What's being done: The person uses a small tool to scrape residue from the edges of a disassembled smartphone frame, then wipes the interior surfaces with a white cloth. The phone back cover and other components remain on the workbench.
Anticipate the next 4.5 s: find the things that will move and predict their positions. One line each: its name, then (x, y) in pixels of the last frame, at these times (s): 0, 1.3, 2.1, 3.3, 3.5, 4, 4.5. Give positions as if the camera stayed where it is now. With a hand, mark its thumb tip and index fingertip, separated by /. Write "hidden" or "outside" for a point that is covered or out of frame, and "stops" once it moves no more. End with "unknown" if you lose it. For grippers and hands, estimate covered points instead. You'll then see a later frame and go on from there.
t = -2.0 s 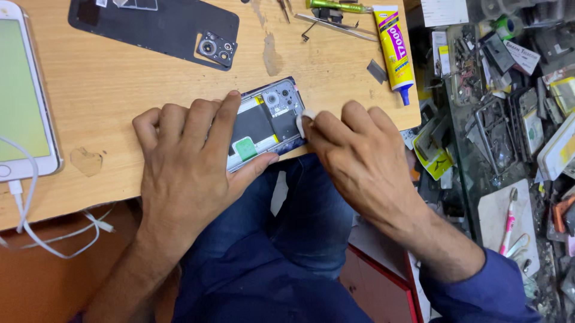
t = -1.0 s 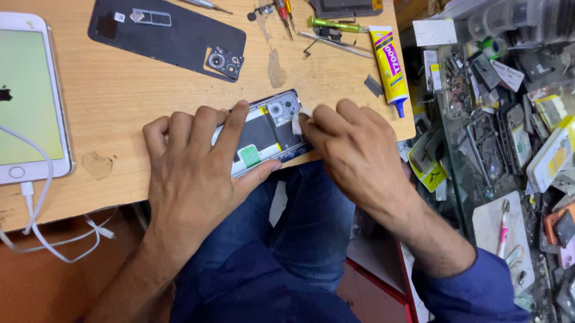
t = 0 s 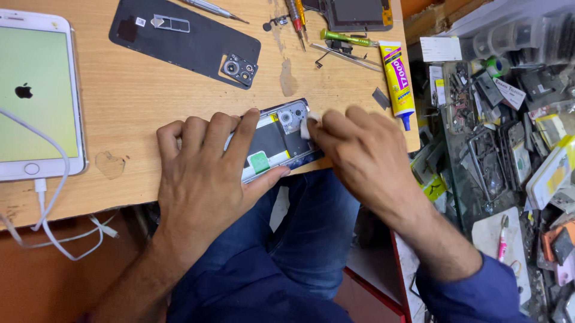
small white cloth: (307, 127) (314, 139) (315, 144) (302, 118) (316, 145) (319, 155) (329, 214)
right hand: (329, 146)/(313, 125) (332, 160)/(321, 141) (333, 166)/(323, 146) (334, 158)/(323, 139) (339, 175)/(329, 150) (340, 184)/(329, 164) (332, 221)/(323, 210)

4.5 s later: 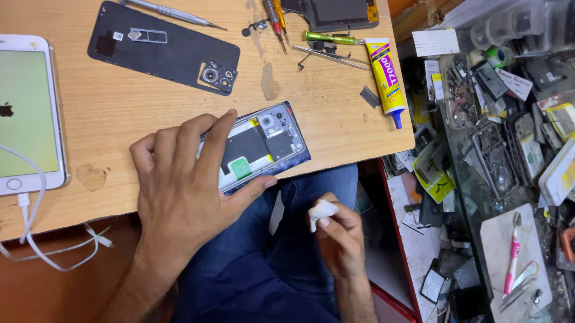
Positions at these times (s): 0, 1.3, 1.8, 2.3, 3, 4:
small white cloth: (321, 214) (325, 156) (313, 147) (301, 154) (314, 150) (291, 159)
left hand: (269, 184)/(228, 117) (245, 211)/(224, 181) (230, 196)/(201, 129) (230, 198)/(204, 130) (231, 197)/(203, 132) (233, 201)/(204, 134)
right hand: (324, 220)/(315, 209) (327, 169)/(327, 159) (324, 153)/(310, 143) (315, 160)/(298, 154) (328, 160)/(310, 149) (309, 166)/(290, 152)

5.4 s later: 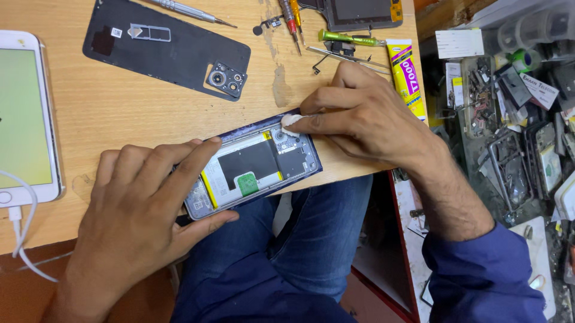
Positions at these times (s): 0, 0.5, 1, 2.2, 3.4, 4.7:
small white cloth: (290, 124) (307, 127) (305, 128) (304, 131) (295, 129) (266, 135)
right hand: (322, 135)/(296, 125) (337, 136)/(309, 129) (338, 134)/(302, 127) (338, 134)/(297, 132) (337, 138)/(297, 133) (316, 142)/(274, 136)

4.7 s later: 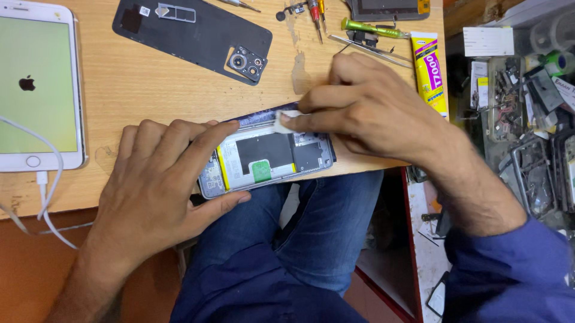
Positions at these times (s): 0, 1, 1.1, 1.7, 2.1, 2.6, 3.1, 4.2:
small white cloth: (286, 121) (311, 119) (317, 120) (316, 120) (320, 137) (310, 109) (321, 112) (390, 66)
left hand: (244, 207)/(232, 127) (238, 205)/(227, 129) (237, 204)/(225, 128) (233, 204)/(226, 126) (236, 201)/(223, 122) (237, 203)/(230, 124) (237, 201)/(230, 122) (319, 130)/(317, 105)
right hand: (335, 133)/(294, 123) (345, 131)/(304, 122) (351, 134)/(314, 123) (338, 156)/(318, 126) (347, 164)/(317, 129) (341, 126)/(310, 111) (341, 141)/(321, 118) (391, 91)/(398, 60)

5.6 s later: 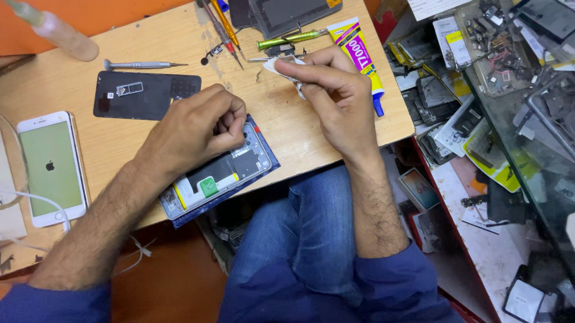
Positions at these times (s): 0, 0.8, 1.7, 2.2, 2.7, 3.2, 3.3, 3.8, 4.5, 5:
small white cloth: (283, 69) (286, 70) (303, 81) (246, 141) (255, 144) (262, 131) (265, 139) (267, 145) (262, 139) (258, 139)
left hand: (241, 129)/(235, 122) (205, 97)/(202, 100) (237, 258)/(229, 242) (203, 201)/(164, 152) (204, 204)/(167, 153) (204, 207)/(169, 154) (204, 206)/(168, 154) (204, 208)/(169, 156) stops
right hand: (305, 87)/(286, 63) (306, 90)/(287, 65) (312, 85)/(301, 69) (261, 149)/(246, 136) (276, 153)/(255, 141) (278, 139)/(265, 135) (278, 144)/(266, 142) (276, 144)/(265, 147) (272, 139)/(266, 147) (271, 144)/(264, 150)

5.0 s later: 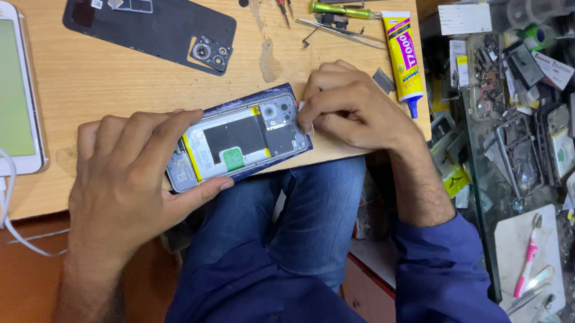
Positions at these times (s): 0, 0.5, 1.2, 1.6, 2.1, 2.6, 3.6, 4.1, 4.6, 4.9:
small white cloth: (304, 115) (307, 114) (313, 119) (313, 113) (318, 132) (349, 162) (289, 241) (370, 175) (311, 128) (320, 144)
left hand: (225, 186)/(193, 115) (226, 187)/(192, 116) (229, 191)/(194, 118) (229, 188)/(193, 116) (232, 185)/(195, 115) (232, 190)/(193, 115) (278, 249)/(267, 240) (281, 254)/(270, 244) (225, 193)/(184, 115) (224, 187)/(183, 119)
right hand: (318, 124)/(308, 128) (316, 118)/(304, 125) (322, 124)/(311, 131) (329, 125)/(316, 130) (333, 131)/(317, 136) (357, 168)/(350, 161) (295, 253)/(293, 245) (361, 167)/(361, 166) (333, 140)/(310, 130) (343, 146)/(322, 142)

